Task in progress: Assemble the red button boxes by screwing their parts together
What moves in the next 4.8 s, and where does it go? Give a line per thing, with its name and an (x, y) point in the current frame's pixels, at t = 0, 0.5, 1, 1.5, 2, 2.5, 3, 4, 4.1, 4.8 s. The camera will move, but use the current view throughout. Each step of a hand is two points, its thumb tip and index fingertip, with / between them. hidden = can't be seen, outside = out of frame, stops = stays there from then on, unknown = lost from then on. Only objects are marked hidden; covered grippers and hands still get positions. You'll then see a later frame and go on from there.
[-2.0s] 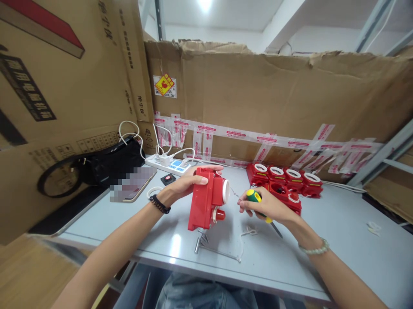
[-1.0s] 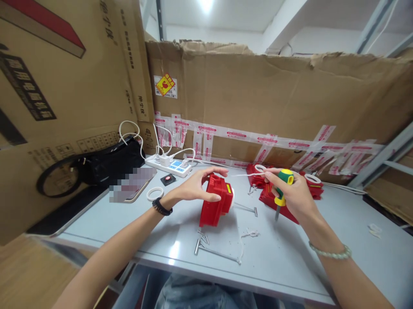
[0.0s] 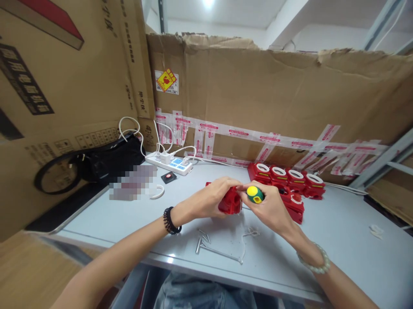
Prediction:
green and yellow screwdriver: (256, 195) (258, 194) (258, 196) (259, 195) (259, 196) (257, 198) (261, 196) (263, 197) (265, 198) (261, 196)
right hand: (241, 194)/(237, 191) (242, 194)/(239, 193) (242, 195)/(239, 194) (242, 193)/(238, 189) (243, 195)/(242, 195) (244, 197)/(244, 199) (243, 195)/(243, 195) (245, 197)/(242, 196) (244, 199)/(242, 197) (241, 193)/(243, 193)

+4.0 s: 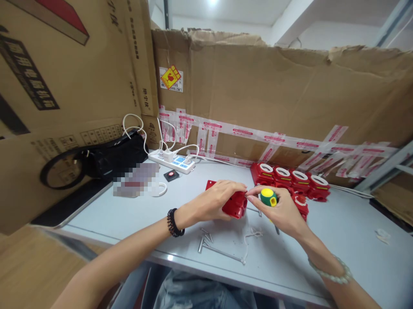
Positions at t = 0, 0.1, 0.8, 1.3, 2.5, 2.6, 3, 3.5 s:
assembled red button box with white ring: (234, 203) (235, 203) (235, 203) (236, 200) (235, 199) (234, 199) (232, 196) (227, 194)
green and yellow screwdriver: (269, 198) (271, 199) (266, 197) (303, 194) (302, 192) (302, 195) (288, 186) (290, 204)
left hand: (234, 216)/(247, 193) (235, 217)/(248, 194) (236, 220)/(247, 192) (232, 215)/(243, 188) (231, 217)/(242, 183) (231, 217)/(243, 184) (230, 214)/(240, 181) (231, 209)/(242, 187)
right hand: (250, 197)/(247, 196) (249, 199)/(247, 197) (246, 194)/(248, 193) (313, 180)/(304, 183) (308, 188)/(332, 182) (295, 186)/(329, 185) (300, 194)/(299, 171) (299, 204)/(302, 202)

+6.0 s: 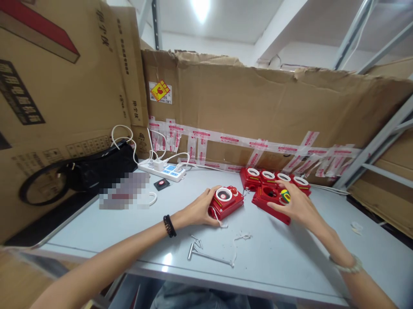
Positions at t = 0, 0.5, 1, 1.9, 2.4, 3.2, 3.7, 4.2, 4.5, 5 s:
assembled red button box with white ring: (226, 202) (223, 193) (232, 199) (279, 215) (320, 219) (327, 219) stops
green and yellow screwdriver: (285, 197) (293, 205) (291, 205) (410, 236) outside (275, 203) (240, 204) (263, 193) (261, 199) (258, 201)
red box cover with round opening: (272, 199) (277, 200) (277, 200) (362, 207) (361, 205) (255, 194) (212, 199) (236, 187) (239, 197) (239, 201)
red box base with black switch: (271, 209) (273, 208) (272, 208) (350, 219) (351, 217) (250, 205) (215, 210) (215, 208) stops
small metal hammer with white string: hidden (243, 194) hidden hidden (285, 204) hidden hidden hidden hidden hidden
left hand: (224, 229)/(225, 188) (223, 214)/(219, 181) (229, 221)/(226, 185) (274, 237)/(276, 203) (331, 244)/(312, 207) (225, 199)/(231, 189) (214, 216)/(218, 187) (209, 221)/(214, 189) (208, 224)/(213, 194) (208, 221)/(212, 196)
right hand: (271, 202)/(275, 183) (281, 212)/(282, 195) (280, 214)/(278, 193) (363, 227)/(378, 214) (365, 226)/(381, 214) (258, 212)/(263, 194) (229, 219)/(228, 197) (247, 196)/(252, 184) (248, 205)/(254, 193) (247, 204)/(251, 195)

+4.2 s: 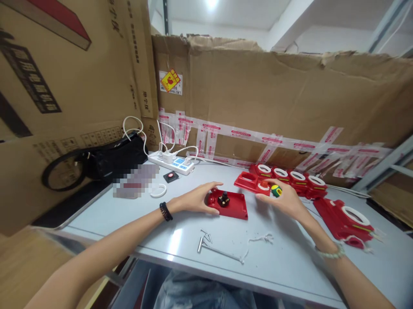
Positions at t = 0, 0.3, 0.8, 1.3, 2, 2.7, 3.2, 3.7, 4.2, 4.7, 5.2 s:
green and yellow screwdriver: (276, 191) (273, 197) (270, 199) (271, 200) (265, 197) (267, 199) (282, 201) (280, 208) (280, 210) (282, 212) (282, 213)
red box cover with round opening: (254, 185) (255, 194) (254, 199) (253, 199) (251, 199) (253, 204) (262, 191) (259, 196) stops
red box base with black switch: (228, 204) (225, 204) (225, 204) (224, 206) (232, 212) stops
white plastic ring: (158, 191) (158, 191) (158, 191) (158, 191) (157, 190) (220, 183) (248, 186) (249, 186) stops
left hand: (219, 216)/(224, 185) (218, 220)/(223, 190) (218, 217)/(222, 191) (222, 214)/(220, 208) (175, 185)/(172, 177) (222, 194)/(227, 176) (250, 199)/(251, 177) (253, 197)/(250, 174) (254, 200)/(251, 173) (255, 207)/(258, 168) (256, 207)/(258, 170)
right hand: (260, 194)/(264, 182) (259, 203)/(265, 190) (258, 202)/(262, 193) (265, 201)/(265, 201) (253, 201)/(259, 187) (257, 205)/(260, 202) (263, 190)/(261, 190) (261, 198)/(256, 196) (261, 204)/(259, 204) stops

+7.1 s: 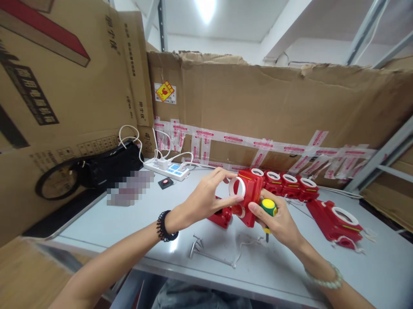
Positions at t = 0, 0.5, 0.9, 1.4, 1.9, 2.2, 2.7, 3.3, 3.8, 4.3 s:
green and yellow screwdriver: (268, 213) (269, 213) (274, 214) (279, 206) (285, 205) (281, 205) (288, 205) (250, 203) (235, 211) (239, 219)
red box cover with round opening: (247, 197) (247, 202) (252, 212) (259, 209) (263, 210) (261, 210) (262, 209) (257, 202) stops
red box base with black switch: (221, 215) (221, 215) (221, 215) (221, 215) (221, 215) (221, 215) (221, 215) (221, 215) (210, 213) (210, 219)
white plastic ring: (237, 189) (238, 194) (238, 199) (249, 201) (254, 201) (251, 202) (254, 199) stops
black square plate with red dot: (166, 183) (166, 183) (166, 183) (166, 183) (166, 183) (166, 183) (166, 184) (195, 181) (218, 200) (220, 207)
left hand: (240, 198)/(241, 175) (235, 202)/(244, 186) (231, 216)/(247, 217) (196, 239)/(198, 237) (194, 231)/(196, 232) (198, 234)/(201, 232) (172, 189)/(172, 183) (196, 188)/(199, 178) (218, 210)/(226, 195) (220, 218)/(228, 201)
right hand: (249, 205)/(248, 205) (251, 205)/(250, 206) (256, 207)/(252, 205) (259, 200)/(261, 204) (264, 201)/(262, 199) (260, 201)/(259, 193) (266, 203)/(264, 198) (235, 206)/(239, 196) (223, 220)/(228, 197) (228, 229)/(231, 203)

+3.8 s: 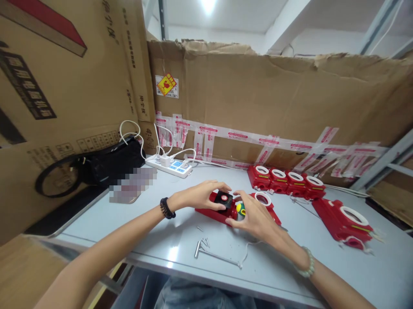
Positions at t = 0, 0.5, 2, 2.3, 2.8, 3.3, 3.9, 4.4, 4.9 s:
green and yellow screwdriver: (241, 210) (246, 218) (252, 213) (253, 215) (254, 214) (254, 214) (273, 203) (273, 198) (287, 176)
red box cover with round opening: (267, 206) (267, 206) (267, 206) (267, 206) (267, 206) (267, 206) (265, 210) (268, 211) (262, 188)
red box base with black switch: (216, 212) (216, 219) stops
black square plate with red dot: (224, 199) (226, 206) (226, 206) (226, 207) (226, 206) (226, 206) (226, 206) (226, 206) hidden
left hand: (224, 209)/(232, 194) (226, 218)/(234, 200) (182, 185)/(181, 176) (226, 206)/(231, 192) (227, 213)/(238, 198) (226, 213)/(237, 197) (218, 198)/(224, 185) (215, 194)/(220, 186) (275, 223)/(276, 178)
right hand: (229, 219)/(233, 196) (234, 228)/(236, 202) (240, 221)/(240, 196) (239, 221)/(238, 200) (241, 221)/(239, 200) (242, 221)/(239, 199) (259, 210)/(264, 193) (263, 198)/(267, 196) (269, 168)/(279, 184)

